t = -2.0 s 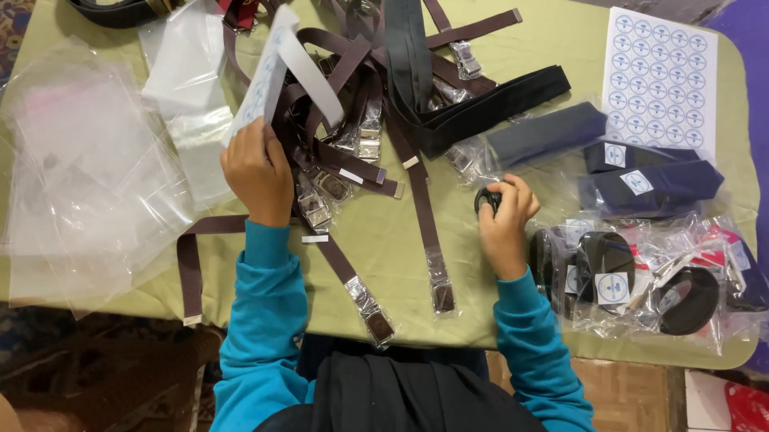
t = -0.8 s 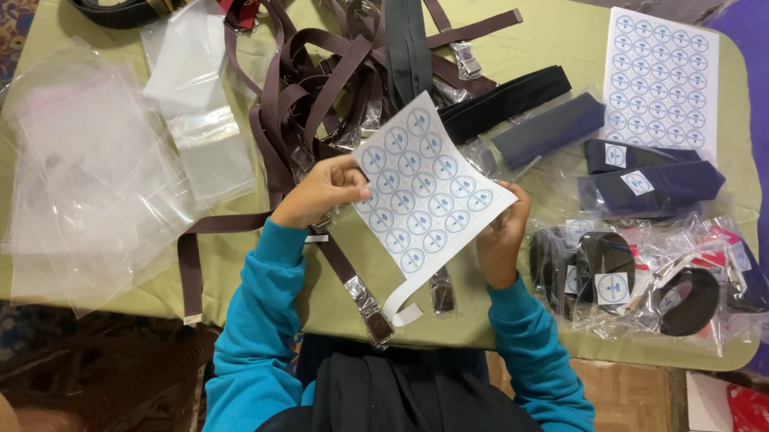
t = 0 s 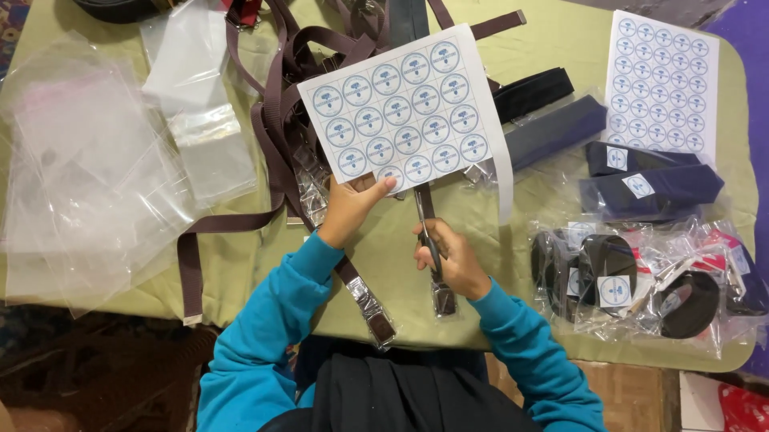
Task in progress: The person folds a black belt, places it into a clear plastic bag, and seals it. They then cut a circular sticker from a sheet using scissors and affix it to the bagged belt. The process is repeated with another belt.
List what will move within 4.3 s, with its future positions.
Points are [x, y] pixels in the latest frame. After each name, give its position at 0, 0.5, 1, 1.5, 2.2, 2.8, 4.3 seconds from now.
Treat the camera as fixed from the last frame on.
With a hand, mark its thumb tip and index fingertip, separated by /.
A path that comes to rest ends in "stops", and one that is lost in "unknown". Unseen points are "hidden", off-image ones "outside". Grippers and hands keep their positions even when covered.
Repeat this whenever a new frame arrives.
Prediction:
partly cut sticker sheet: [400, 115] [403, 137] stops
left hand: [396, 177]/[373, 146] [411, 191]/[397, 165] [407, 193]/[390, 164] [409, 193]/[394, 166] [405, 192]/[393, 166] [405, 192]/[389, 164] [407, 198]/[397, 175]

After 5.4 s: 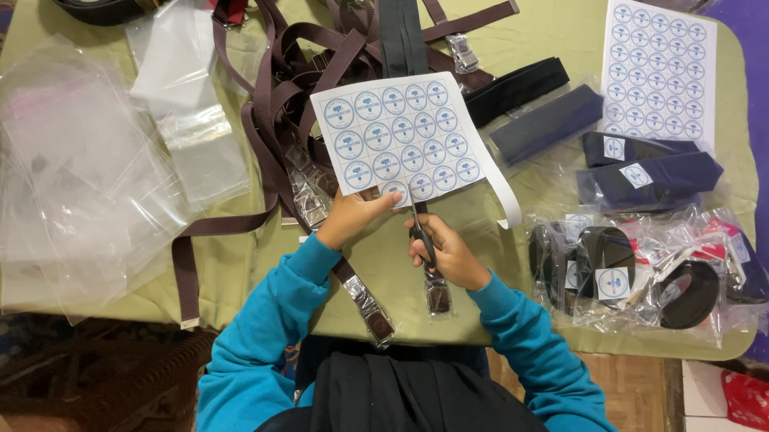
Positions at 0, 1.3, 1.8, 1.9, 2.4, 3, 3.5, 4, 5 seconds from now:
partly cut sticker sheet: [398, 136] [404, 144] [403, 144] [403, 144] [394, 149] [353, 191] [377, 145] [402, 190] [371, 157]
black-handled scissors: [422, 233] [423, 232] [423, 231] [423, 231] [431, 239] [425, 251] [450, 216] [473, 218] [444, 228]
left hand: [400, 195]/[388, 173] [401, 194]/[392, 171] [401, 196]/[391, 172] [402, 196]/[392, 172] [371, 216]/[381, 183] [312, 221]/[343, 178] [351, 167]/[352, 140] [368, 186]/[377, 159] [367, 196]/[372, 180]
right hand: [413, 241]/[408, 224] [414, 240]/[410, 223] [413, 239]/[409, 225] [412, 240]/[409, 225] [425, 248]/[414, 231] [425, 264]/[411, 253] [453, 220]/[439, 204] [449, 210]/[451, 189] [443, 233]/[424, 219]

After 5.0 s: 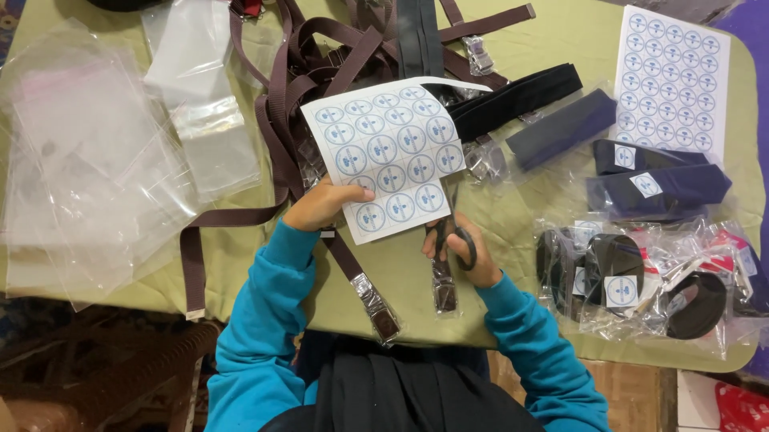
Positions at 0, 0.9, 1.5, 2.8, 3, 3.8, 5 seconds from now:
right hand: [452, 235]/[434, 220] [440, 244]/[428, 237] [439, 241]/[430, 239] [438, 241]/[427, 235] [437, 241]/[427, 233] [435, 241]/[426, 229] [433, 237]/[426, 224]

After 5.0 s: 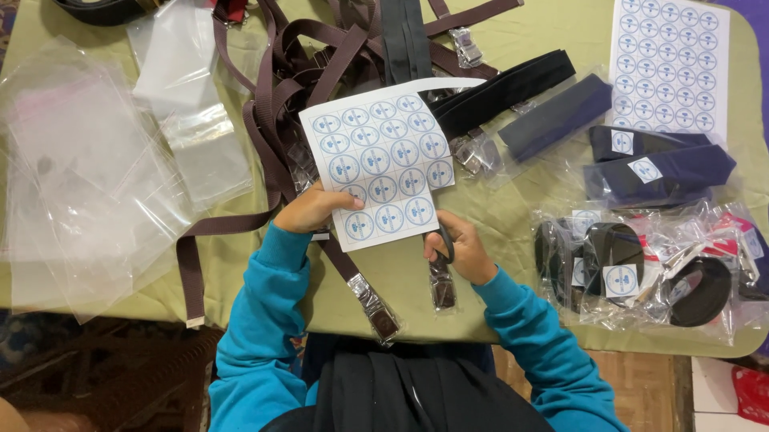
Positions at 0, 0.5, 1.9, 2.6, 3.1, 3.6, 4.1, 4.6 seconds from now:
partly cut sticker sheet: [377, 163] [377, 163] [376, 169] [379, 168] [378, 171] [375, 169] [370, 172] [348, 149]
black-handled scissors: [442, 235] [441, 236] [444, 234] [444, 234] [446, 232] [444, 230] [443, 222] [452, 197]
left hand: [368, 206]/[379, 186] [368, 205]/[379, 186] [372, 207]/[384, 195] [373, 206]/[386, 195] [372, 208]/[385, 196] [371, 209]/[384, 197] [368, 207]/[383, 187] [331, 198]/[348, 143]
right hand: [427, 235]/[419, 222] [425, 236]/[419, 223] [432, 235]/[422, 227] [434, 236]/[420, 224] [440, 232]/[422, 223] [437, 233]/[420, 222] [439, 228]/[425, 220] [456, 212]/[458, 183]

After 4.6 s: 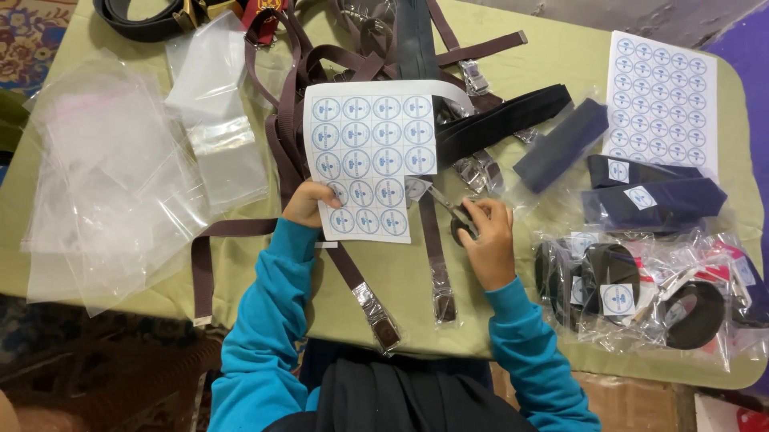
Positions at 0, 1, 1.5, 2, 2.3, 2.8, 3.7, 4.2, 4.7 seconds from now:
partly cut sticker sheet: [370, 156] [304, 158] [340, 103] [362, 109] stops
dark necktie in clear plastic bag: [559, 146] [559, 146] [563, 132] [561, 86] [463, 93] [373, 64] [383, 74] [383, 71] [395, 68]
single cut-out logo sticker: [416, 188] [448, 166] [538, 156] [558, 122] [513, 159] [506, 152] [498, 150] [490, 151] [494, 144]
left hand: [343, 208]/[363, 158] [312, 181]/[350, 143] [357, 154]/[335, 134] [384, 224]/[347, 223] [475, 140]/[477, 105] [356, 88]/[360, 43] [365, 83]/[372, 52] [383, 90]/[370, 47] [400, 86]/[372, 56]
right hand: [461, 229]/[464, 200] [455, 168]/[451, 146] [534, 152]/[538, 149] [552, 120]/[556, 115] [500, 146]/[508, 142] [517, 148]/[542, 139] [501, 158]/[508, 136] [499, 150]/[510, 141] [496, 151]/[523, 138]

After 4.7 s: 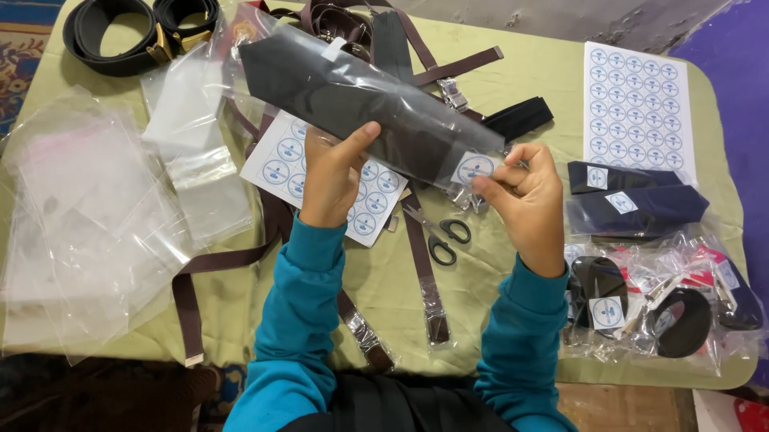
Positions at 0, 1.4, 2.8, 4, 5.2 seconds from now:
dark necktie in clear plastic bag: [367, 113] [366, 93] [336, 102] [603, 121] [605, 169]
single cut-out logo sticker: [473, 170] [443, 143] [349, 113] hidden [588, 171]
left hand: [377, 119]/[347, 90] [416, 144]/[354, 79] [371, 127]/[332, 92] [347, 128]/[350, 114] [326, 119]/[305, 87]
right hand: [476, 178]/[501, 163] [491, 178]/[460, 157] [488, 171]/[483, 145] [590, 150]/[596, 124] [564, 189]/[592, 166]

